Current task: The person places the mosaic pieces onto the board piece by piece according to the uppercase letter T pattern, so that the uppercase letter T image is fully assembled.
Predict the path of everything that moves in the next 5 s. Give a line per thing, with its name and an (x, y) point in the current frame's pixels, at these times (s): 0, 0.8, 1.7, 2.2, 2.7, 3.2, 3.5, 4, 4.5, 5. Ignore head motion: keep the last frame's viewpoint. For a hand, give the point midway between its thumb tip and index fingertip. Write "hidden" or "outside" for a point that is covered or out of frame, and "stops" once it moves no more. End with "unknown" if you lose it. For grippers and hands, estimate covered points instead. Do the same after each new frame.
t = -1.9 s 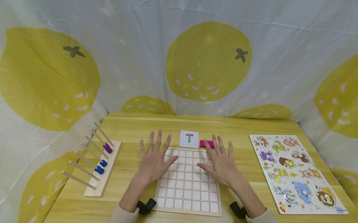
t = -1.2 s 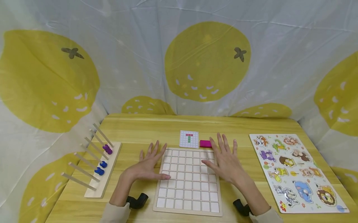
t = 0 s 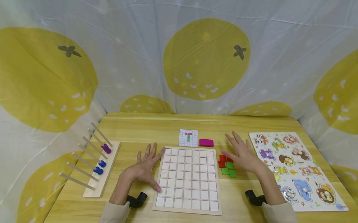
red square mosaic tile: (230, 159) (230, 159) (230, 159) (229, 160) (229, 160) (230, 157) (222, 155) (201, 158) (196, 159) (196, 159)
right hand: (221, 143) (228, 157) (227, 160) (227, 161) (228, 161) (230, 158) (221, 157) (199, 160) (194, 160) (194, 161)

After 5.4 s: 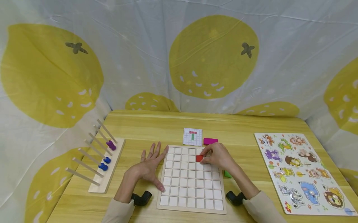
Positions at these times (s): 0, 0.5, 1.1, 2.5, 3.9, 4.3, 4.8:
right hand: (197, 160) (197, 161) (212, 154) (224, 157) stops

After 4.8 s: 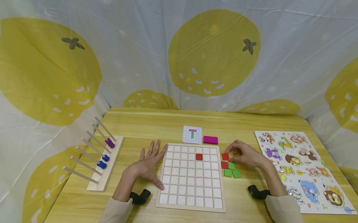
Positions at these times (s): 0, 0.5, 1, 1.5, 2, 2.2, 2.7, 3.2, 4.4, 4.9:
red square mosaic tile: (225, 157) (225, 154) (218, 152) (194, 155) (192, 155) stops
right hand: (224, 157) (224, 155) (216, 154) (193, 157) (190, 158) (190, 158) (189, 158) (189, 158) (199, 155) (219, 160)

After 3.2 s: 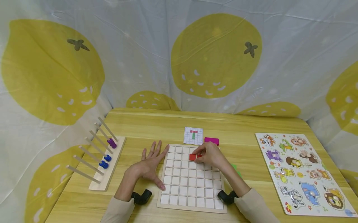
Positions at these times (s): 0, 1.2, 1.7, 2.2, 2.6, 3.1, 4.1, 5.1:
right hand: (190, 159) (200, 156) (220, 161) (222, 165) (222, 165) (222, 164) (222, 163) (225, 162)

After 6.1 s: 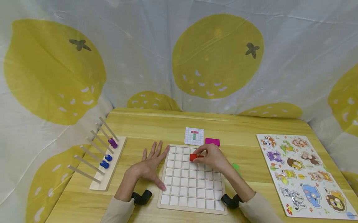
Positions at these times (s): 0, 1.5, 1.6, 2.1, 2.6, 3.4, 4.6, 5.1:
red square mosaic tile: (194, 157) (186, 157) stops
right hand: (191, 159) (182, 159) (182, 159) (182, 159) (203, 155) (230, 161) (232, 168) (232, 169)

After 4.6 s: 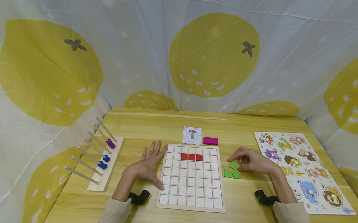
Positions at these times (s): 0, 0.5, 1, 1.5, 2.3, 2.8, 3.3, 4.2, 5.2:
green square mosaic tile: (233, 165) (233, 165) (232, 162) (228, 159) (192, 164) stops
right hand: (230, 166) (230, 167) (229, 163) (225, 160) (190, 166) (188, 166) (188, 166) (189, 167) (229, 167)

